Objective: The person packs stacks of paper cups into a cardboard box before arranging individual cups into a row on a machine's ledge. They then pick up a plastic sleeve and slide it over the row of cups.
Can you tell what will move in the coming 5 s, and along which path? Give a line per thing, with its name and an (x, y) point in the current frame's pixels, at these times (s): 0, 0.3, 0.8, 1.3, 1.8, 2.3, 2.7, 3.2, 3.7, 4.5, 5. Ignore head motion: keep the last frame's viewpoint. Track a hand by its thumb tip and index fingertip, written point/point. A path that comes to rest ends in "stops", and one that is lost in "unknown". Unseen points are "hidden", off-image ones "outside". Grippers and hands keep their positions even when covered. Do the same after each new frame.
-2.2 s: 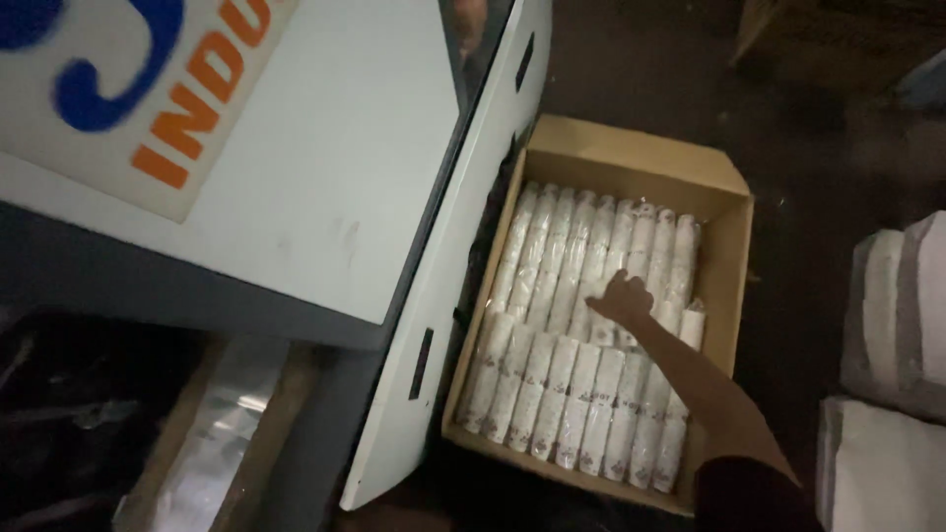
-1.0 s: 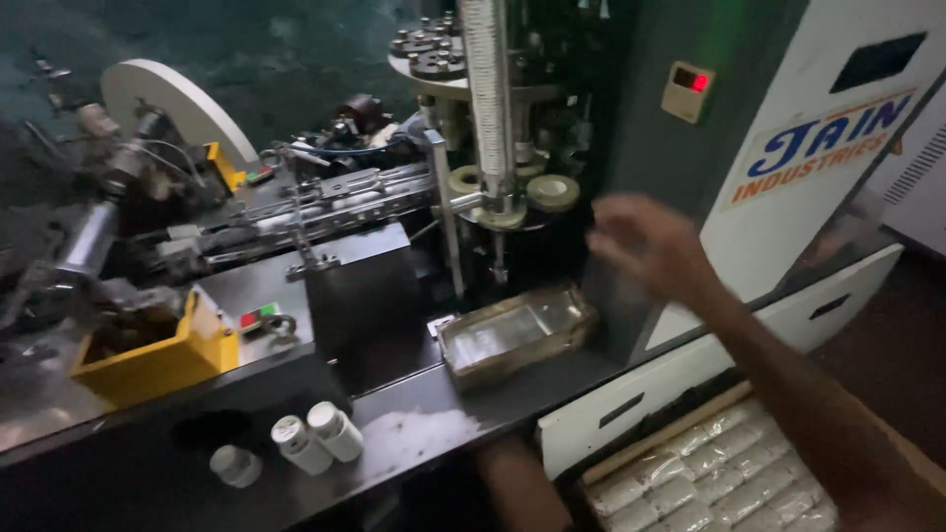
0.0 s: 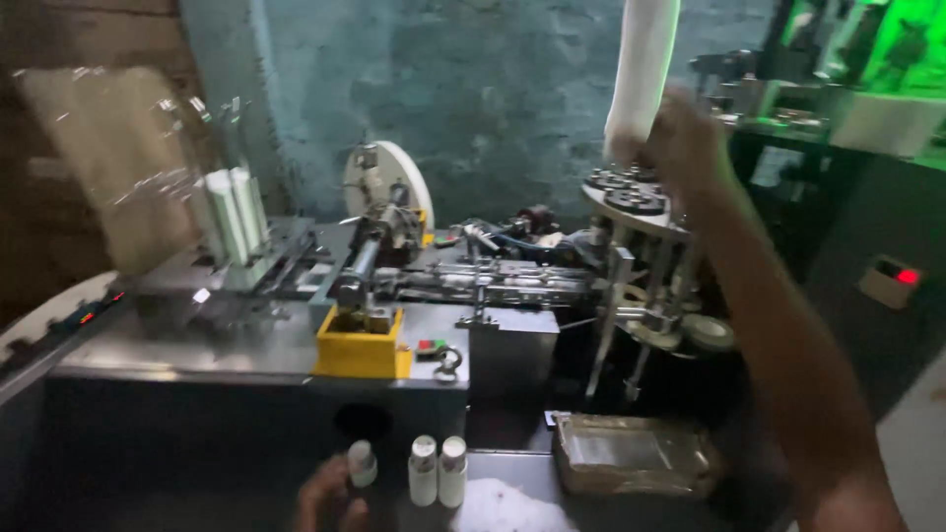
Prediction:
tall stack of white paper cups: (641, 74) (292, 505) (564, 492) (536, 454) (501, 412) (497, 413) (505, 406) (527, 455) (526, 460) (522, 453) (510, 450)
stack of white paper cups: hidden hidden hidden hidden outside (509, 520) (509, 523) outside outside outside (541, 530)
left hand: (351, 523)/(320, 489) (208, 452)/(110, 376) outside outside outside outside/(500, 512) outside/(505, 520) outside outside outside outside
right hand: (618, 141)/(633, 109) outside/(464, 509) (660, 403)/(630, 403) (507, 491)/(511, 463) (490, 481)/(492, 446) (487, 479)/(484, 448) (492, 469)/(490, 446) (530, 481)/(526, 450) (526, 507)/(522, 473) (521, 499)/(516, 469) (511, 488)/(509, 457)

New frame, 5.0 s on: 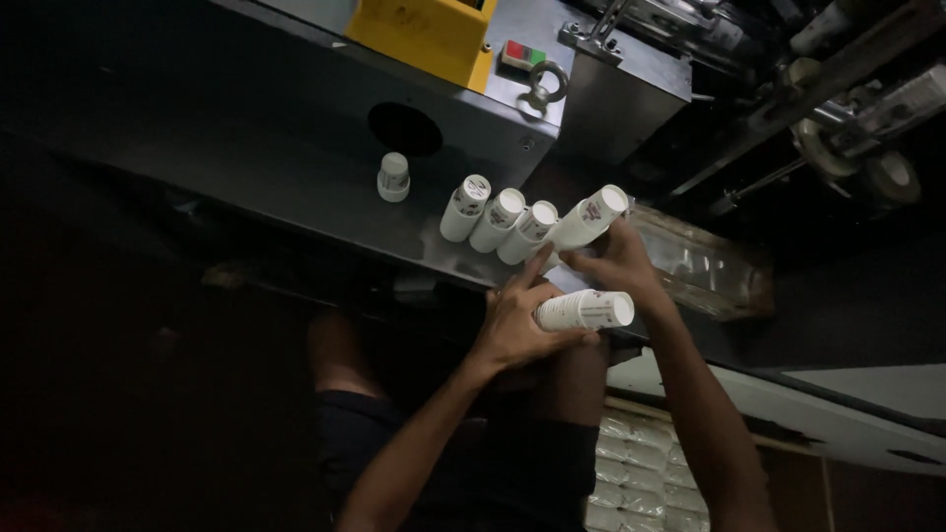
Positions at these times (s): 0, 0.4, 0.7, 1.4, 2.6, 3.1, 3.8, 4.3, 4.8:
tall stack of white paper cups: (585, 222) (707, 194) (604, 260) (602, 262) (608, 258) (590, 259) (611, 251) stops
stack of white paper cups: (584, 310) (577, 325) (568, 321) (562, 314) (384, 150) (399, 141) (627, 331) (628, 270) (637, 270)
stack of white paper cups: hidden hidden hidden hidden hidden hidden hidden (594, 326) (616, 326)
left hand: (590, 346)/(567, 310) (587, 358)/(569, 316) (587, 345)/(567, 310) (580, 337)/(555, 318) (442, 189)/(402, 149) (426, 181)/(403, 154) (593, 350)/(589, 312) (612, 347)/(600, 303) (635, 348)/(627, 301)
right hand: (565, 259)/(572, 225) (640, 230)/(662, 191) (595, 275)/(614, 239) (602, 269)/(625, 242) (591, 267)/(621, 224) (571, 300)/(601, 256) (599, 351)/(615, 307) (610, 289)/(638, 259) (668, 273)/(682, 255)

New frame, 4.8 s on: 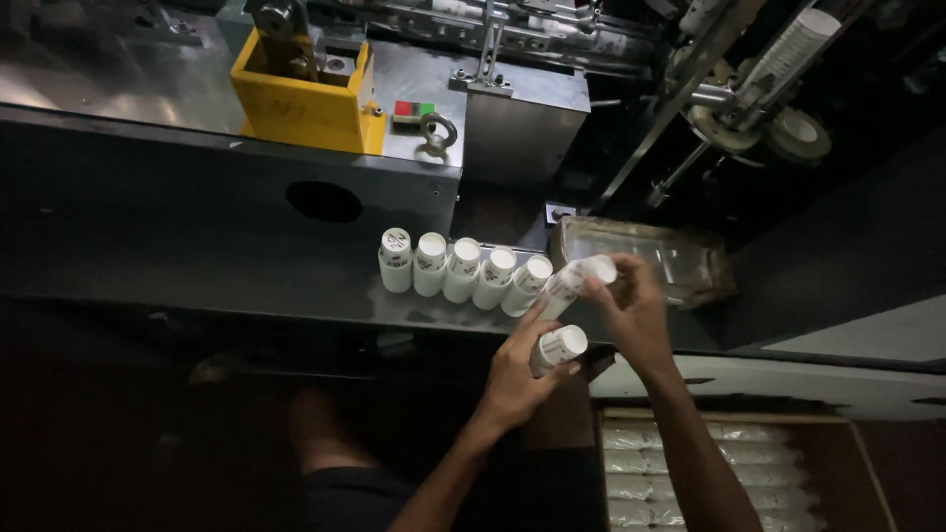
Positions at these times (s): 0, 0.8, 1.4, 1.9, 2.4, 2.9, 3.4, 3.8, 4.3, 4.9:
stack of white paper cups: (557, 349) (594, 311) (589, 301) (589, 301) (589, 301) (589, 293) (603, 283) (574, 300) stops
short stack of white paper cups: (791, 55) (791, 55) outside (604, 90) (564, 379) (567, 360) (572, 349) (588, 366) (598, 367) (583, 368)
left hand: (577, 368)/(559, 324) (523, 418)/(505, 368) unknown
right hand: (590, 286)/(600, 265) (595, 330)/(613, 282) outside (634, 151)/(637, 100) (570, 403)/(570, 362) (583, 309)/(596, 270) (597, 301)/(606, 275) (604, 321)/(619, 292) (621, 300)/(631, 278) (584, 305)/(594, 270)

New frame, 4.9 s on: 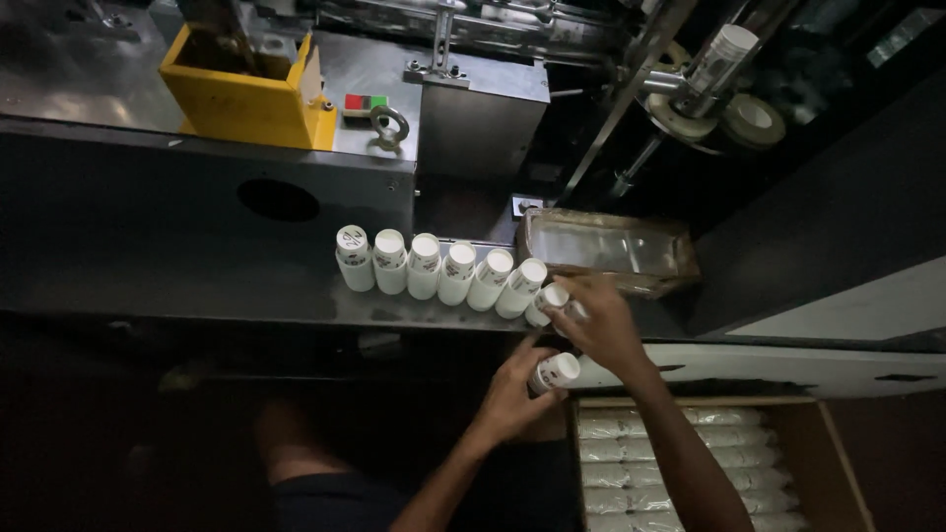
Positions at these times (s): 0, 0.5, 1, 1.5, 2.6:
short stack of white paper cups: (554, 374) (550, 373) (521, 376) (308, 301) (275, 257)
left hand: (563, 397)/(554, 353) (559, 393)/(551, 350) (537, 398)/(524, 353) (345, 305)/(309, 282) (340, 466)/(282, 441)
right hand: (550, 312)/(559, 276) (563, 334)/(583, 294) (571, 319)/(594, 283) (539, 342)/(557, 307) (501, 417)/(512, 387)

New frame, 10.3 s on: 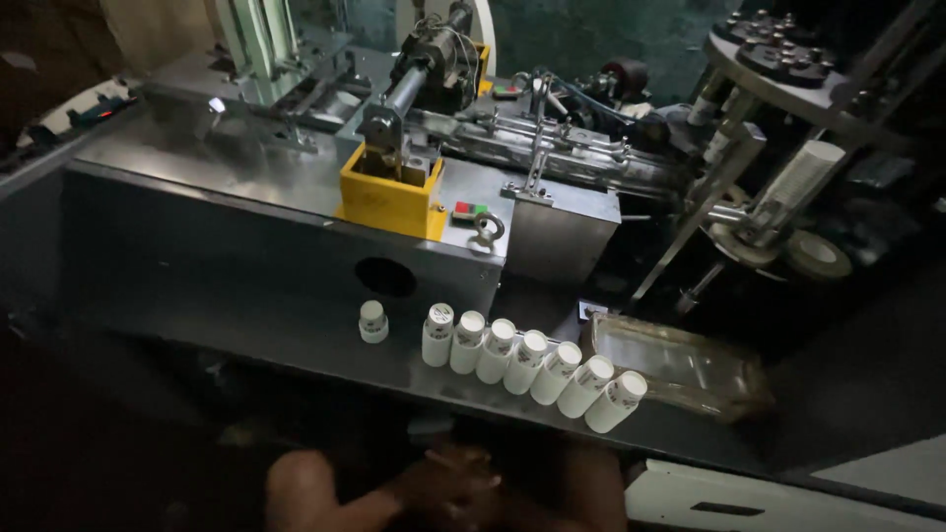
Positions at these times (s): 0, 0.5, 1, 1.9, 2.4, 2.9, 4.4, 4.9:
stack of white paper cups: (616, 400) (616, 400) (616, 400) (616, 400) (616, 400) (616, 400) (591, 522) (673, 511)
clear plastic sleeve: hidden (705, 362) (682, 349) (617, 508) (512, 504) hidden (585, 499) (675, 508)

